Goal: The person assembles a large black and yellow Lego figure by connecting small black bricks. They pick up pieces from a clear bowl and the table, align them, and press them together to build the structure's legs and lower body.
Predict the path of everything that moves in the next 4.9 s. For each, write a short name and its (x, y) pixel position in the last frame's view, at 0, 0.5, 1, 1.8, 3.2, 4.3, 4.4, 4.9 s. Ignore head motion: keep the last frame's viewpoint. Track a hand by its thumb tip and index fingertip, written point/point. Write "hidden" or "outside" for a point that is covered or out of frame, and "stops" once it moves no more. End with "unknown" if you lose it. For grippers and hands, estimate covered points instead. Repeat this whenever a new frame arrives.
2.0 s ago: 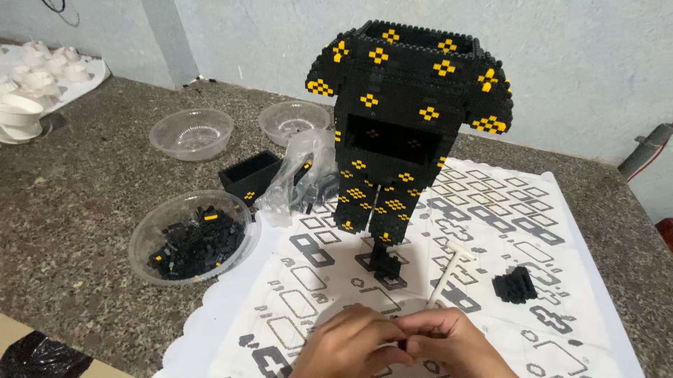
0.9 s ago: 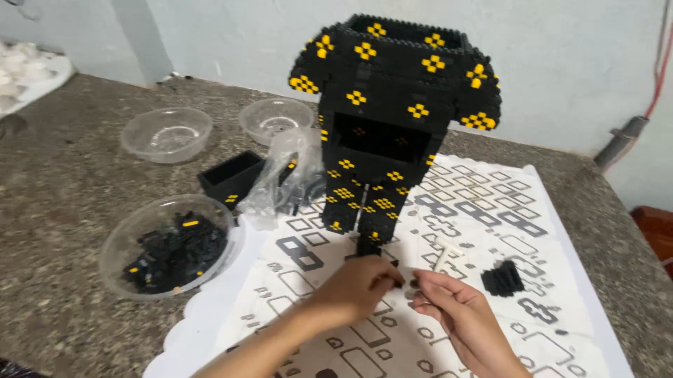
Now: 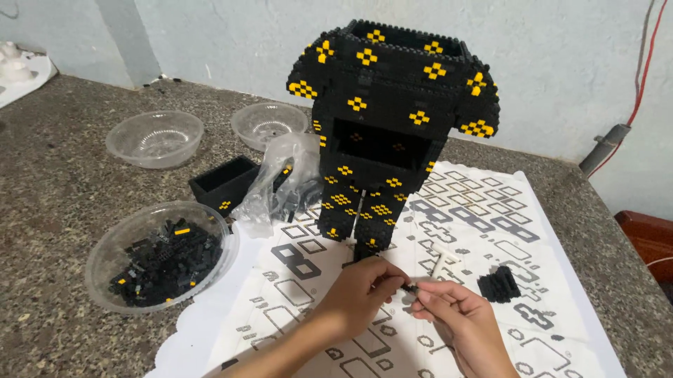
small white plastic hammer: (440, 266) (440, 266) (440, 266) (440, 266) (397, 278) (395, 305) (391, 302) (416, 326)
small black brick strip assembly: (410, 288) (412, 288) (410, 288) (438, 286) (395, 314) (397, 316) (393, 313) (413, 318)
left hand: (399, 279)/(405, 286) (401, 277)/(406, 284) (402, 277)/(404, 287) (425, 323)/(432, 292) (384, 274)/(368, 299) (393, 304)/(387, 318) (386, 301)/(377, 316) (405, 325)/(391, 329)
right hand: (424, 297)/(416, 284) (424, 297)/(416, 285) (423, 297)/(418, 288) (445, 283)/(439, 273) (401, 322)/(397, 307) (414, 318)/(407, 295) (412, 317)/(408, 294) (423, 322)/(410, 294)

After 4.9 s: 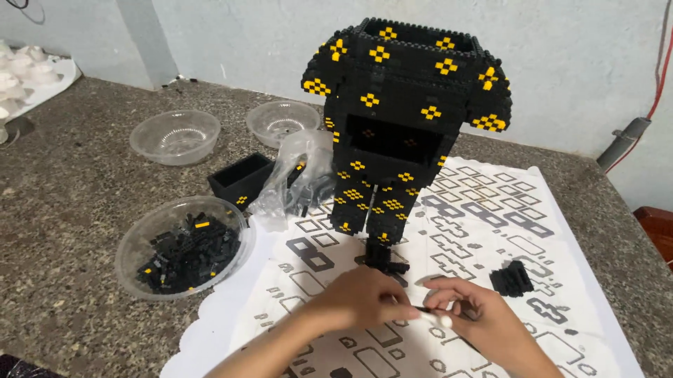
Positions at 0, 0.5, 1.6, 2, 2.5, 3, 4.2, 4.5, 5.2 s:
small white plastic hammer: (428, 316) (430, 314) (420, 292) (427, 286) (427, 296) (413, 275) (388, 289) stops
small black brick strip assembly: (425, 310) (429, 308) (420, 306) (423, 308) (423, 309) (422, 306) (425, 293) (428, 288) (441, 283)
left hand: (417, 315)/(403, 318) (418, 309)/(408, 318) (406, 291)/(403, 294) (415, 281)/(425, 284) (415, 290)/(428, 289) (402, 276)/(408, 273) (224, 245)/(222, 234) (215, 209)/(226, 206) (414, 270)/(423, 267)
right hand: (435, 314)/(422, 286) (434, 314)/(420, 289) (427, 312)/(423, 288) (432, 314)/(425, 284) (435, 313)/(423, 285) (436, 315)/(430, 279) (436, 296)/(432, 270) (437, 293)/(424, 275) (448, 279)/(433, 276)

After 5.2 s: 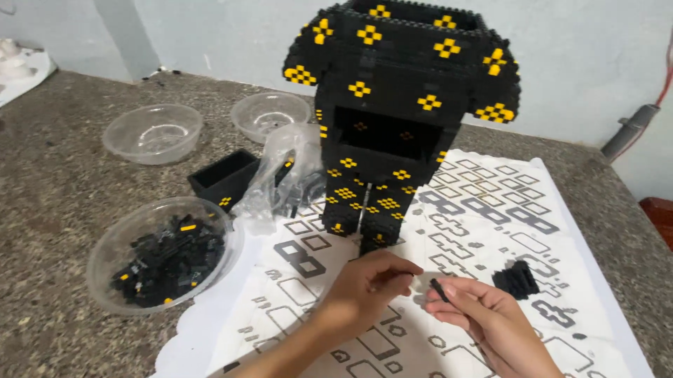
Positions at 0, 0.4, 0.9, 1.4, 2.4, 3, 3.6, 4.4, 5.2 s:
small black brick strip assembly: (439, 290) (432, 292) (425, 297) stops
left hand: (410, 279)/(419, 274) (413, 287)/(425, 282) (412, 291)/(421, 287) (412, 291)/(420, 288) (410, 286)/(419, 282) (410, 289)/(419, 285) (411, 289)/(412, 287) (413, 292)/(413, 285) (418, 295)/(417, 285)
right hand: (447, 285)/(430, 281) (441, 295)/(426, 281) (436, 302)/(421, 282) (433, 310)/(422, 283) (432, 312)/(421, 279) (429, 315)/(418, 284) (441, 303)/(430, 286) (434, 310)/(425, 288) (426, 313)/(426, 283)

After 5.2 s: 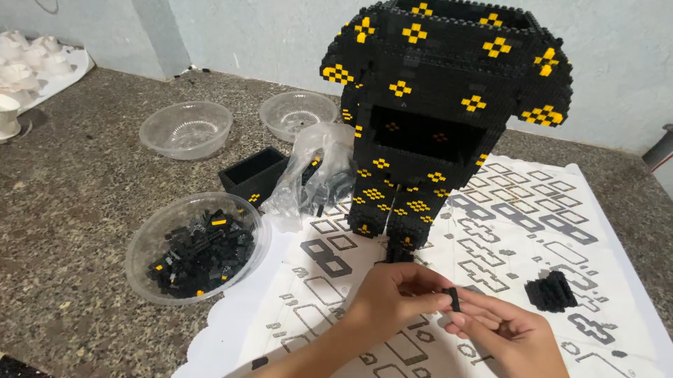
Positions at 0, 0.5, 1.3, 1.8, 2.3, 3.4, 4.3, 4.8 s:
right hand: (456, 320)/(455, 289) (453, 317)/(449, 293) (452, 318)/(452, 295) (452, 319)/(451, 295) (456, 319)/(453, 296) (454, 317)/(450, 299) (453, 318)/(446, 303) (452, 319)/(442, 305)

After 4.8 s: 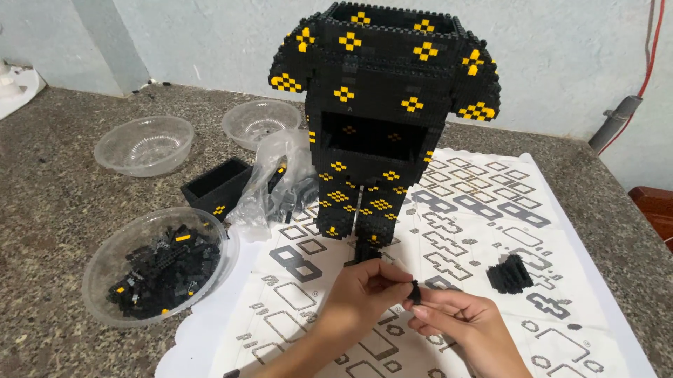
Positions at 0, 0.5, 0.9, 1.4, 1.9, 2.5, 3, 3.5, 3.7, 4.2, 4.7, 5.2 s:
small white plastic hammer: hidden hidden (392, 262) (392, 262) (394, 282) (399, 291) (404, 301) (415, 303) (413, 298) stops
small black brick strip assembly: (415, 293) (416, 293) (416, 295) (420, 301) (420, 302) (417, 309) (416, 299) (420, 307) stops
left hand: (409, 287)/(408, 282) (410, 288)/(409, 287) (412, 292)/(409, 291) (416, 301)/(410, 297) (392, 301)/(377, 278) (379, 290)/(394, 297) (398, 301)/(404, 304) (404, 301)/(416, 297) (401, 301)/(409, 293) (395, 296)/(403, 296) (397, 300)/(407, 295) (396, 297)/(402, 291)
right hand: (417, 311)/(408, 299) (416, 311)/(406, 300) (412, 314)/(402, 304) (413, 314)/(410, 319) (426, 307)/(417, 303) (429, 314)/(425, 304) (428, 310)/(427, 308) (436, 314)/(425, 295) (433, 315)/(422, 298) (434, 313)/(422, 299) (435, 315)/(423, 303) (434, 314)/(424, 297)

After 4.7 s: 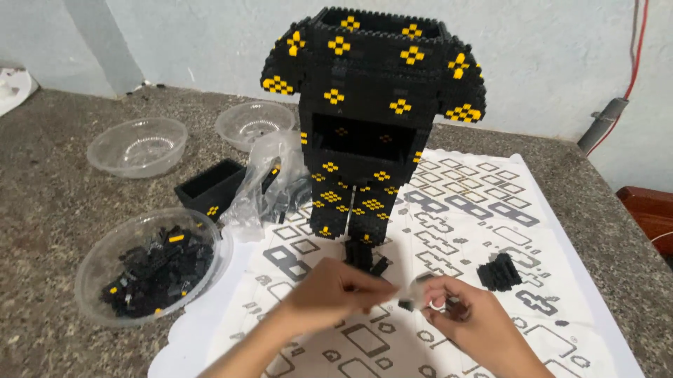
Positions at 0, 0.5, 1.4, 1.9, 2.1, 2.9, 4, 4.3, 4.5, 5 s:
small white plastic hammer: (401, 293) (401, 292) (408, 307) (408, 283) (412, 283) (405, 286) (364, 289) stops
small black brick strip assembly: (407, 305) (409, 304) (408, 302) (408, 301) (409, 302) (409, 301) (410, 305) (418, 291) (421, 286) (426, 280)
left hand: (390, 297)/(399, 291) (389, 294)/(395, 289) (396, 307)/(403, 301) (397, 289)/(404, 275) (398, 288)/(405, 277) (394, 289)/(401, 279) (373, 262)/(370, 270) (170, 200)/(177, 201) (181, 232)/(188, 225) (183, 245)/(178, 243)
right hand: (427, 312)/(416, 300) (427, 311)/(417, 294) (425, 313)/(416, 292) (424, 310)/(419, 303) (425, 310)/(418, 302) (426, 312)/(420, 300) (417, 312)/(415, 283) (426, 300)/(414, 279) (428, 294)/(416, 283) (422, 291)/(417, 288)

